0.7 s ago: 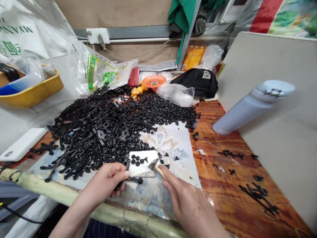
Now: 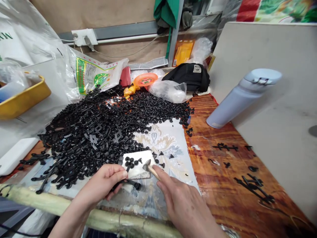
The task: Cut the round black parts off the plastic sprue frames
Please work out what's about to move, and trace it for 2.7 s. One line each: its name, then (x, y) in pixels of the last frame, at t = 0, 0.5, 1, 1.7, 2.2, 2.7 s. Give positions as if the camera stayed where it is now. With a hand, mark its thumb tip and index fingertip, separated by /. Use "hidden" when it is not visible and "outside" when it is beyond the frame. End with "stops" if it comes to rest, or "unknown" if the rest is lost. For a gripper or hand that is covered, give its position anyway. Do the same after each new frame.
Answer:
small hammer with wooden handle: (151, 169) (144, 160) (141, 155) (138, 157) (135, 151) (149, 155)
black plastic sprue piece: (130, 182) (129, 183) (126, 182) (125, 182) (128, 194) (129, 186)
left hand: (129, 171)/(121, 184) (129, 172)/(121, 184) (127, 173)/(120, 183) (127, 173)/(118, 182) (129, 184)/(118, 197) (121, 185)/(124, 172)
right hand: (163, 183)/(151, 167) (158, 174)/(145, 158) (149, 171)/(137, 155) (148, 169)/(137, 156) (135, 169)/(138, 169) (142, 172)/(151, 181)

